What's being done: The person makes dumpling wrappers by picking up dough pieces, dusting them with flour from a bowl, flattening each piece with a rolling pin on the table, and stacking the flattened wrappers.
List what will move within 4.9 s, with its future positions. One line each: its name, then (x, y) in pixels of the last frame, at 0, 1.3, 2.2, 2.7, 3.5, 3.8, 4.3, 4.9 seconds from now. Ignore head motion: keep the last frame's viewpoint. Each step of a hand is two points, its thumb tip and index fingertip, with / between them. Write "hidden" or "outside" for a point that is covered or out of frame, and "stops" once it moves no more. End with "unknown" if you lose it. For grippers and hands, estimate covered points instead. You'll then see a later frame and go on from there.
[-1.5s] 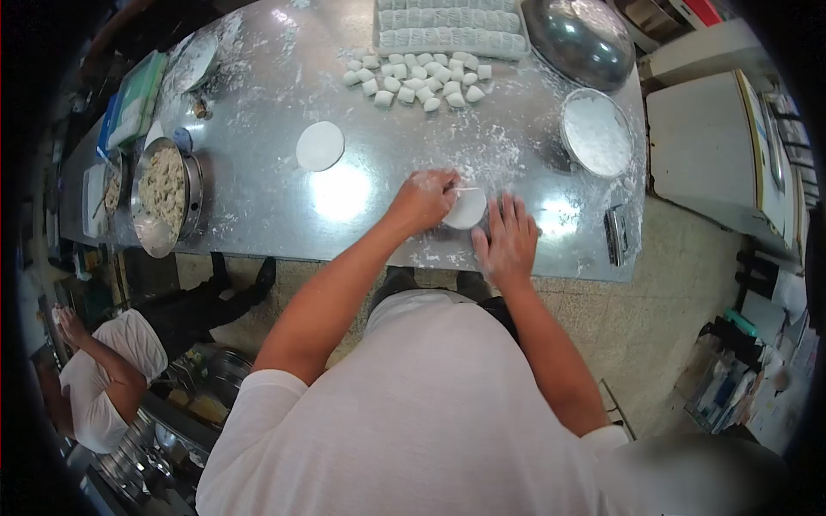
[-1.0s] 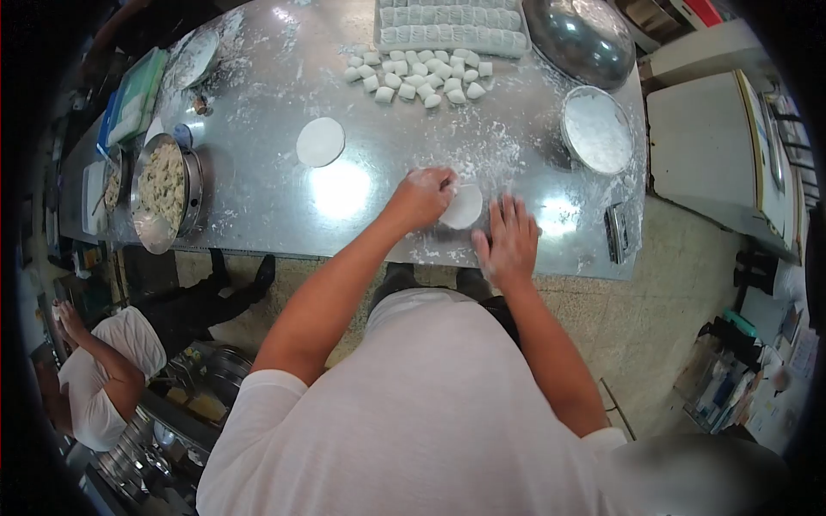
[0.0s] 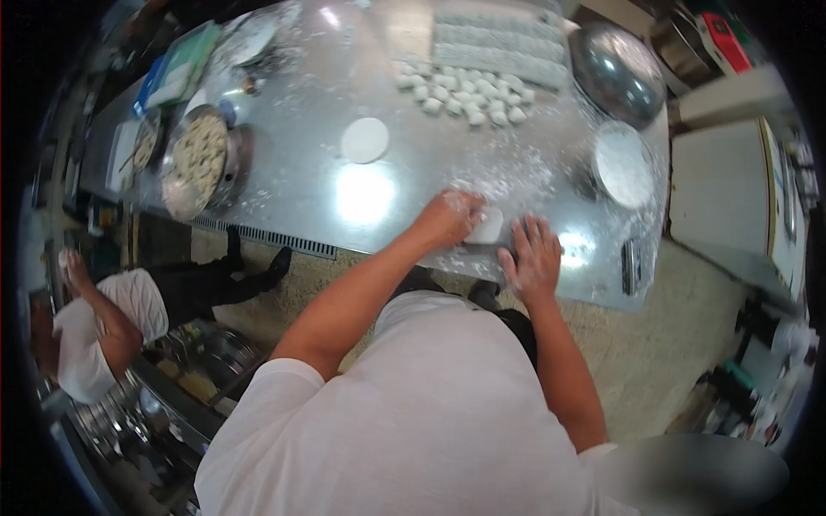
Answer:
dark rolling pin: (508, 250) (526, 231) (551, 234) (536, 229) (531, 235) (530, 231) (532, 230) (525, 248)
white dough piece: (481, 224) (365, 140) stops
white dough piece: (432, 106) (437, 106) (627, 173) (629, 166) hidden hidden (439, 208) (507, 197)
left hand: (479, 214)/(480, 201) (437, 107)/(435, 91) (625, 180)/(622, 170) (618, 168)/(620, 163) (502, 177)/(514, 147) (504, 181)/(518, 152) (435, 202)/(443, 183) (507, 195)/(505, 184)
right hand: (503, 248)/(517, 219) (534, 237)/(542, 222) (547, 240)/(554, 223) (542, 239)/(552, 223) (532, 244)/(544, 228) (536, 238)/(548, 224) (537, 238)/(548, 223) (528, 255)/(540, 235)

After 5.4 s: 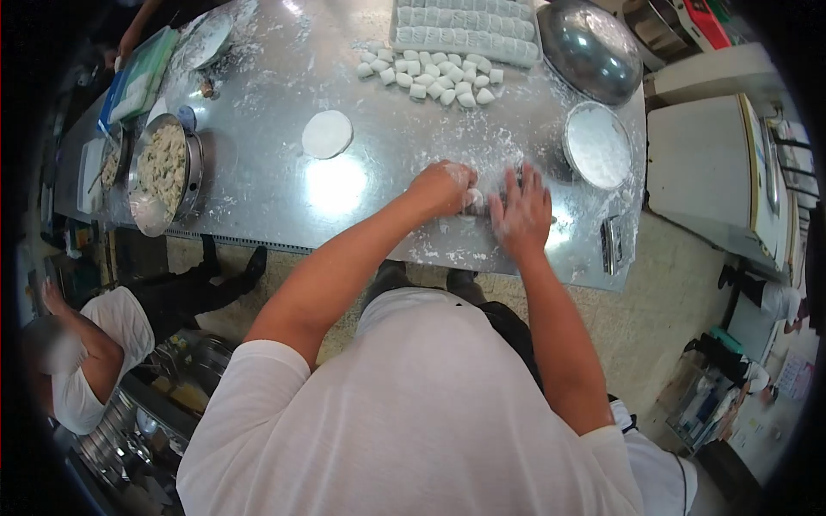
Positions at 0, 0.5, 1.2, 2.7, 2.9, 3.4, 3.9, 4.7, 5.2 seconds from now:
dark rolling pin: (501, 213) (500, 207) (497, 232) (495, 227) (499, 195) (497, 192) (497, 199) (499, 229) (498, 235)
left hand: (468, 192)/(469, 178) (471, 183)/(468, 173) (466, 205)/(461, 194) (458, 201)/(455, 191) (471, 174)/(467, 162) (471, 175)/(470, 161) (469, 176)/(470, 160) (457, 201)/(459, 193) (460, 201)/(464, 192)
right hand: (492, 194)/(512, 164) (490, 181)/(515, 152) (486, 220)/(507, 190) (484, 211)/(506, 179) (491, 155)/(518, 130) (489, 159)/(517, 131) (493, 162)/(520, 136) (488, 216)/(510, 183) (489, 220)/(508, 190)

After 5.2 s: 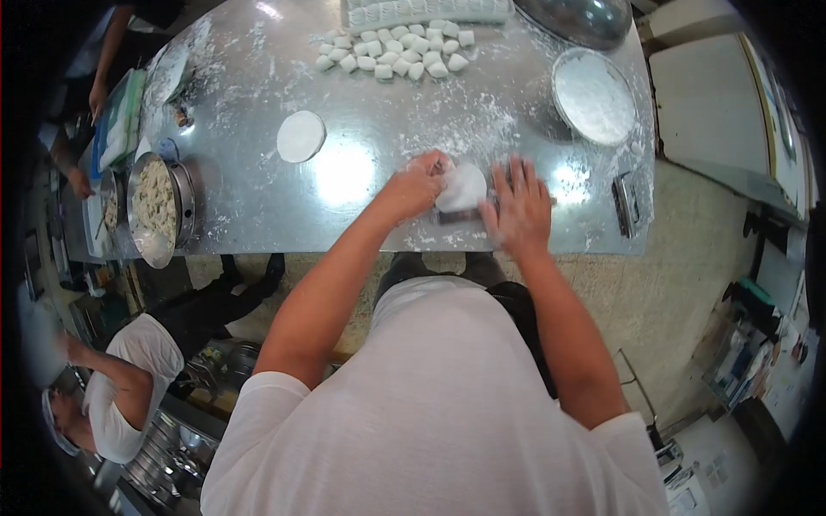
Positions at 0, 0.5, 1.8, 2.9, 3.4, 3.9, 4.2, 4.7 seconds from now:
dark rolling pin: (496, 210) (494, 211) (491, 196) (514, 199) (514, 203) (490, 199) stops
white dough piece: (460, 187) (455, 189) (298, 136) stops
white dough piece: hidden hidden hidden (614, 100) (572, 89) (477, 105) (409, 158) (407, 161)
left hand: (448, 179)/(453, 168) (439, 178)/(445, 171) (291, 126)/(286, 110) (613, 106)/(621, 101) (570, 101)/(568, 90) (479, 106)/(487, 101) (402, 143)/(398, 132) (446, 135)/(455, 99)
right hand: (484, 195)/(500, 159) (481, 197)/(499, 159) (501, 188)/(512, 164) (506, 193)/(515, 167) (510, 193)/(519, 170) (503, 192)/(510, 172) stops

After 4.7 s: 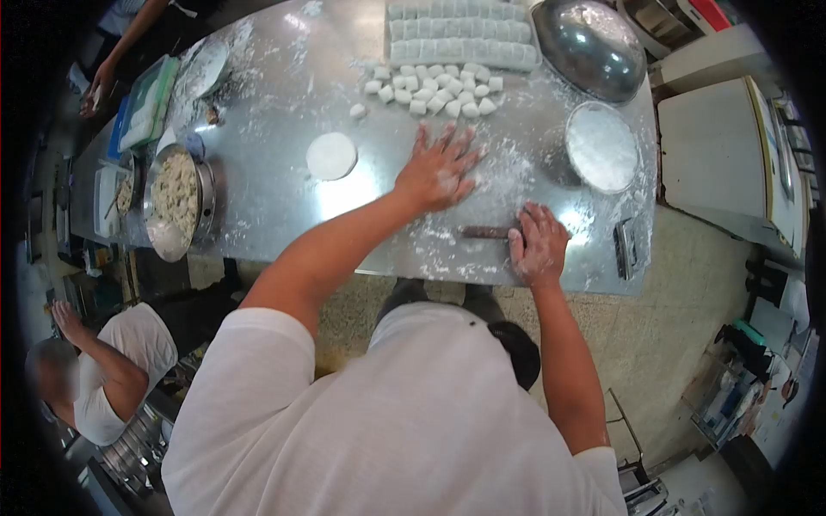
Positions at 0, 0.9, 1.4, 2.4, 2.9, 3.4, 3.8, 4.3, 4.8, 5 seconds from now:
dark rolling pin: (507, 233) (504, 230) (504, 231) (511, 244) (507, 250) (506, 248) (508, 224) (508, 230) stops
white dough piece: (431, 194) (428, 198) (468, 181) (482, 222) (485, 221) (485, 218) (486, 208) (482, 209) (480, 212) (479, 220)
left hand: (469, 173)/(480, 141) (410, 158)/(403, 147) (462, 175)/(455, 165) (480, 209)/(479, 199) (478, 209)/(475, 196) (478, 210)/(477, 197) (481, 195)/(479, 184) (478, 197)/(475, 185) (476, 198)/(472, 188) (474, 215)/(467, 204)
right hand: (515, 227)/(522, 210) (516, 221)/(524, 206) (515, 224)/(522, 209) (499, 244)/(521, 210) (496, 241)/(515, 209) (497, 242)/(520, 209) (496, 206)/(522, 176) (496, 220)/(520, 191) (496, 219)/(520, 189) (496, 213)/(518, 183)

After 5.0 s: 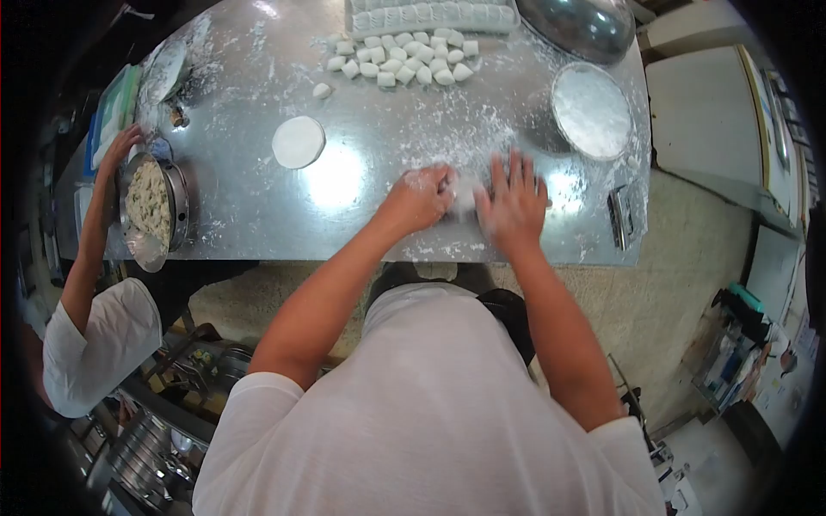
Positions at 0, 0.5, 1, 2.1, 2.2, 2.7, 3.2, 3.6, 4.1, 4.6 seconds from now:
dark rolling pin: (493, 209) (493, 208) (493, 207) (492, 184) (488, 187) (488, 191) (488, 192) (489, 184) (486, 181) (487, 218)
white dough piece: (461, 195) (463, 194) (463, 187) (463, 169) (465, 165) (464, 175) (462, 177) (461, 172) (458, 170) (364, 181)
left hand: (455, 191)/(447, 178) (454, 187)/(448, 176) (450, 186)/(447, 172) (457, 167)/(455, 142) (461, 166)/(458, 143) (457, 163)/(458, 147) (459, 173)/(458, 150) (453, 173)/(451, 153) (447, 168)/(446, 156) (355, 161)/(358, 151)
right hand: (479, 186)/(502, 152) (480, 179)/(505, 146) (478, 180)/(503, 146) (479, 150)/(503, 115) (480, 149)/(504, 117) (479, 160)/(503, 126) (478, 161)/(501, 128) (477, 153)/(498, 118) (473, 146)/(493, 112) (501, 208)/(515, 183)

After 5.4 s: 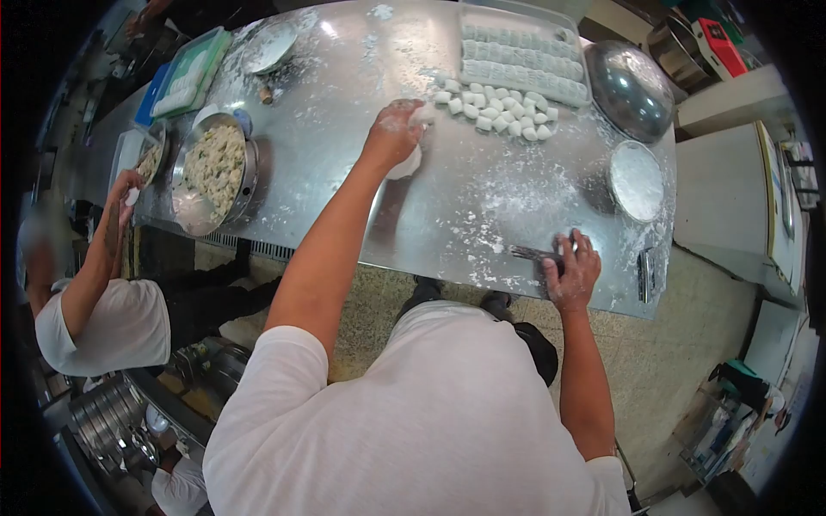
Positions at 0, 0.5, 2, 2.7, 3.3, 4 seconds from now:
dark rolling pin: (547, 257) (555, 246) (551, 245) (554, 243) (552, 244) (556, 233)
white dough piece: (425, 114) (593, 149) (509, 185) (500, 203) (514, 202) (527, 230)
left hand: (419, 119)/(419, 99) (599, 158)/(596, 139) (519, 190)/(527, 172) (534, 172)/(536, 145) (517, 198)/(524, 194) (532, 213)/(530, 203)
right hand: (555, 251)/(569, 231) (560, 252)/(569, 238) (559, 252)/(568, 236) (561, 251)/(572, 234) (559, 253)/(568, 236) (550, 201)/(569, 175)

